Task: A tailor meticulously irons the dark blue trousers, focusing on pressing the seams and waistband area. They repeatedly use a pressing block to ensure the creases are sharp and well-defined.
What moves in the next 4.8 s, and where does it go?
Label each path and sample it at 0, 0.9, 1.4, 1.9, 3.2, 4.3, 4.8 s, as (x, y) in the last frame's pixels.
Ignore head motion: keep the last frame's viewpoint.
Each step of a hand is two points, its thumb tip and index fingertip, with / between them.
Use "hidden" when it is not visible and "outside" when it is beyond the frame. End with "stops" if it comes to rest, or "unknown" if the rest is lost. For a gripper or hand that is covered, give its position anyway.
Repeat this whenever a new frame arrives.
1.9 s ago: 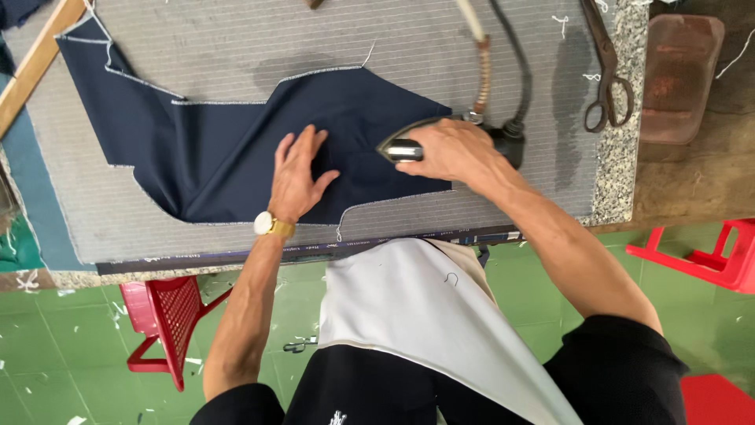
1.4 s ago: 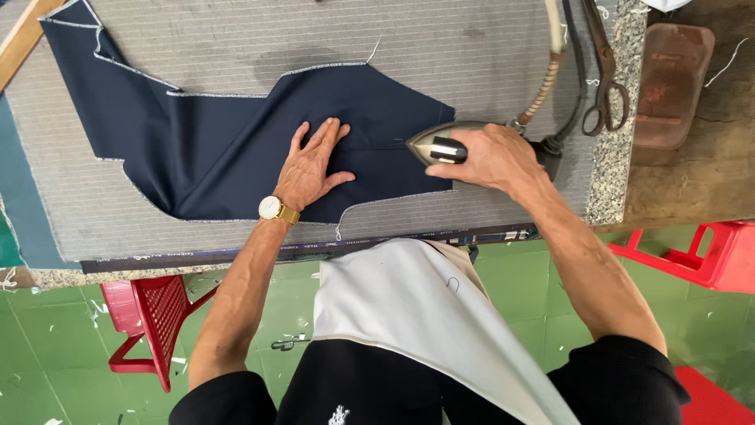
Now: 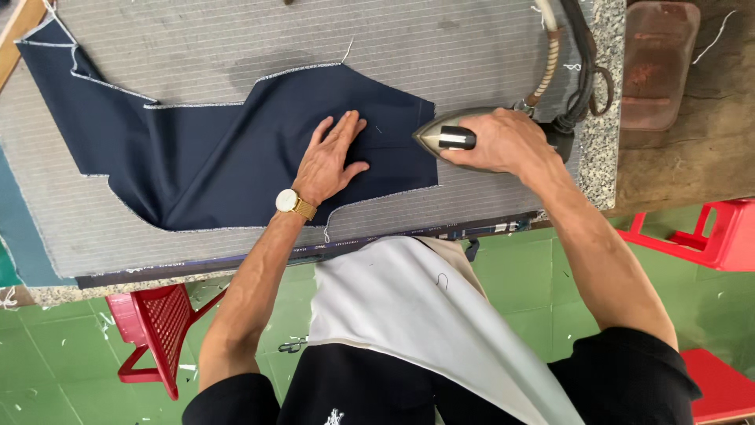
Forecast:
steam iron with hose: (490, 139) (407, 136) (364, 145) (338, 150) (453, 146) (558, 134) (559, 130)
rectangular brown pressing block: outside outside outside outside (312, 157) (420, 142) (421, 144)
left hand: (370, 166)/(355, 112) (326, 183)/(300, 129) (261, 110)/(242, 76) outside (287, 191)/(284, 134) (388, 168)/(398, 117) (390, 170)/(399, 118)
right hand: (447, 157)/(471, 152) (354, 166)/(378, 152) (302, 173)/(317, 157) (276, 187)/(298, 165) (393, 164)/(409, 157) (533, 97)/(557, 81) (534, 87)/(556, 89)

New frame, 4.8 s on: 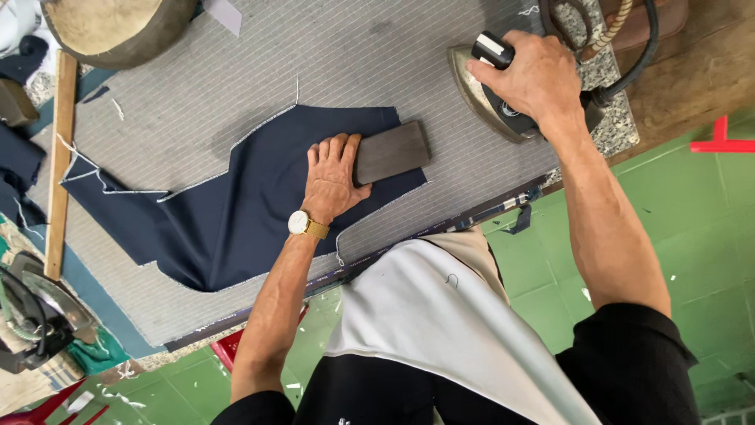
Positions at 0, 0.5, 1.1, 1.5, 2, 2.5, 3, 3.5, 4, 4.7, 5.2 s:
dark blue trouser piece: (248, 201) (248, 201) (248, 201) (248, 201) (248, 201) (248, 218) (161, 178) (246, 202) stops
steam iron with hose: (517, 94) (524, 132) outside outside outside stops
rectangular brown pressing block: (387, 153) (380, 157) (376, 163) (382, 157) (170, 97) (158, 116) stops
left hand: (369, 186)/(358, 137) (363, 192)/(351, 138) (365, 195)/(348, 145) (364, 187)/(354, 139) (190, 128)/(168, 105) (221, 206)/(216, 192) (73, 267)/(71, 272) (257, 279)/(254, 268) (348, 201)/(327, 172) (428, 217)/(414, 174) (362, 185)/(341, 154)
right hand: (470, 63)/(500, 52) (504, 133)/(513, 107) outside outside (394, 126)/(390, 113) (375, 131)/(373, 115) (346, 83)/(338, 88) (416, 188)/(405, 177) (380, 178)/(371, 142) (332, 115)/(322, 77) (400, 127)/(394, 92)

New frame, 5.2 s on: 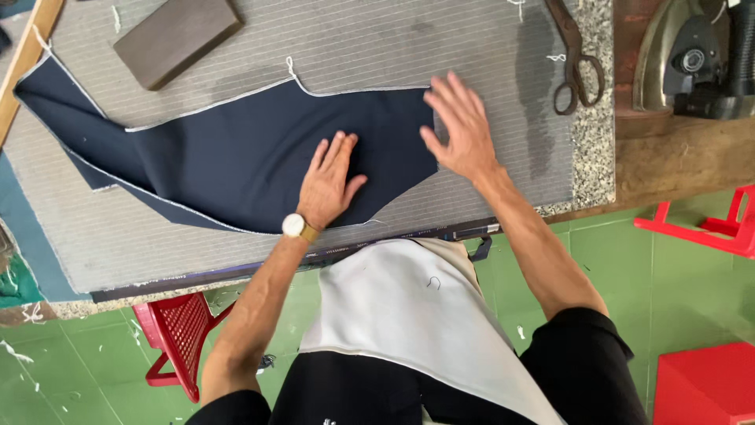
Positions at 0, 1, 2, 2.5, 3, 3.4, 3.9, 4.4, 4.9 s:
steam iron with hose: (687, 61) (681, 63) (583, 170) (290, 192) (362, 194) (347, 95) (442, 89) (393, 173) (292, 90)
left hand: (365, 175)/(353, 139) (294, 230)/(255, 213) (223, 256)/(202, 248) (178, 248)/(162, 245) (177, 248)/(161, 245) (173, 248)/(158, 244) (177, 249)/(161, 244) (204, 189)/(183, 173) (193, 147)/(187, 136)
right hand: (421, 128)/(425, 93) (710, 33)/(734, 36) (551, 158)/(566, 119) (237, 232)/(234, 211) (318, 230)/(314, 205) (288, 116)/(289, 83) (393, 74)/(412, 56) (341, 192)/(348, 162) (214, 100)/(236, 82)

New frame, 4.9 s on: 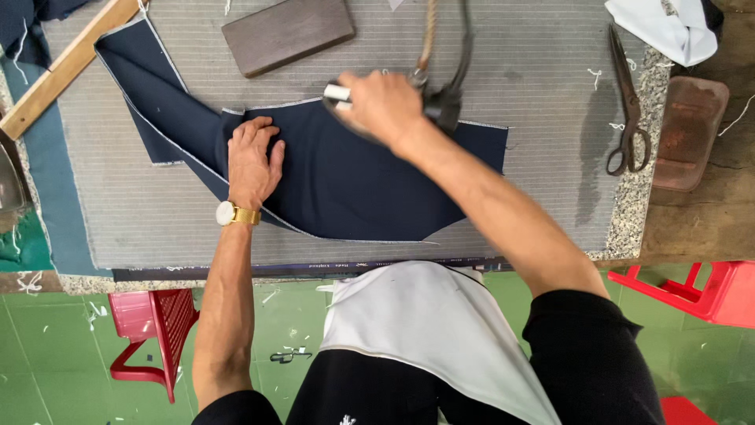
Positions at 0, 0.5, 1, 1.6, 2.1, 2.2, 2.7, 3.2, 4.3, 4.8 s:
steam iron with hose: (395, 109) (531, 128) (499, 210) (457, 172) (466, 153) (474, 149) (571, 187) (583, 194) (721, 149) (721, 149)
rectangular brown pressing block: (288, 33) (288, 33) (288, 33) (314, 26) (350, 105) (363, 155) (505, 174) (509, 173) (334, 29) (295, 59)
left hand: (282, 142)/(277, 131) (290, 144)/(280, 131) (366, 100)/(371, 69) (337, 66)/(315, 13) (340, 141)/(335, 94) (344, 182)/(355, 147) (473, 188)/(491, 167) (470, 190)/(490, 163) (327, 90)/(329, 54) (400, 187)/(384, 152)
right hand: (328, 104)/(350, 91) (508, 96)/(530, 74) (455, 214)/(455, 188) (404, 185)/(410, 157) (425, 143)/(433, 134) (432, 138)/(440, 123) (555, 148)/(575, 131) (557, 168)/(565, 163) (727, 107)/outside (608, 155)/(615, 143)

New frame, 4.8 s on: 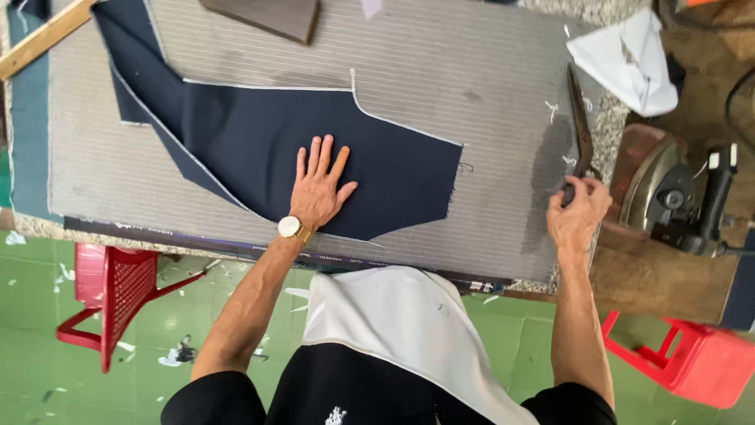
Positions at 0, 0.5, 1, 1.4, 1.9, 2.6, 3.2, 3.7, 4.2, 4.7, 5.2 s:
dark blue trouser piece: (260, 142) (260, 142) (260, 142) (260, 142) (260, 142) (260, 142) (260, 142) (259, 148) (273, 161) (215, 174) (296, 82)
large tailor's scissors: (583, 148) (581, 153) (579, 151) (534, 153) (424, 137) (441, 118) (511, 114) stops
left hand: (357, 183)/(347, 147) (342, 177)/(332, 142) (342, 176)/(331, 143) (343, 175)/(332, 142) (345, 176)/(334, 142) (348, 173)/(336, 139) (348, 176)/(333, 141) (320, 140)/(303, 140) (316, 297)/(300, 294) (9, 202)/(55, 138) outside
right hand: (562, 191)/(569, 180) (574, 202)/(580, 181) (576, 195)/(592, 168) (530, 196)/(539, 173) (446, 166)/(450, 148) (455, 154)/(465, 126) (489, 148)/(486, 129) (364, 225)/(362, 213) (358, 290)/(324, 211) (451, 152)/(439, 136) (538, 173)/(547, 106)

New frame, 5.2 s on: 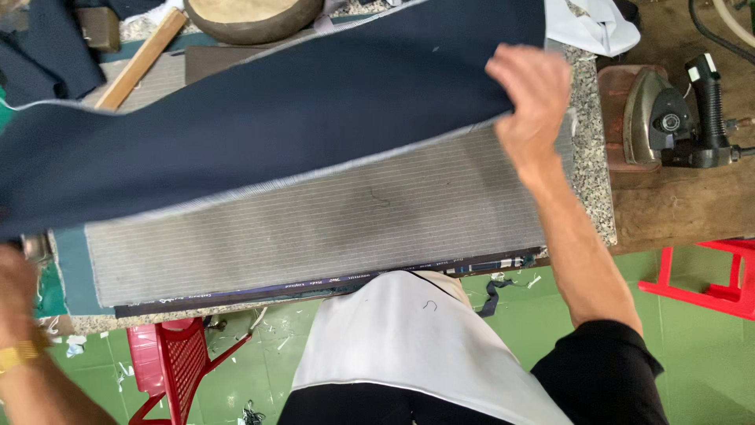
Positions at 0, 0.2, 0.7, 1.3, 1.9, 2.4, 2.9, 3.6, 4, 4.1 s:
dark blue trouser piece: (271, 124) (301, 155) (295, 183) stops
large tailor's scissors: (473, 88) (473, 88) (471, 80) (547, 132) (548, 122) (559, 146) (513, 252) (526, 162) (485, 31) (496, 29)
left hand: (10, 245)/(16, 256) (135, 255)/(144, 227) (251, 226)/(236, 202) (453, 188)/(447, 162) (456, 190)/(450, 163) (448, 193)/(444, 167) (409, 198)/(404, 176) (406, 199)/(402, 177) (400, 203)/(395, 181) (395, 210)/(387, 191)
right hand: (497, 123)/(490, 65) (480, 155)/(456, 135) (510, 127)/(498, 102) (552, 164)/(552, 151) (552, 151)/(554, 135) (557, 188)/(555, 180) (500, 283)/(505, 276) (510, 196)/(525, 190) (493, 66)/(496, 38) (507, 70)/(508, 40)

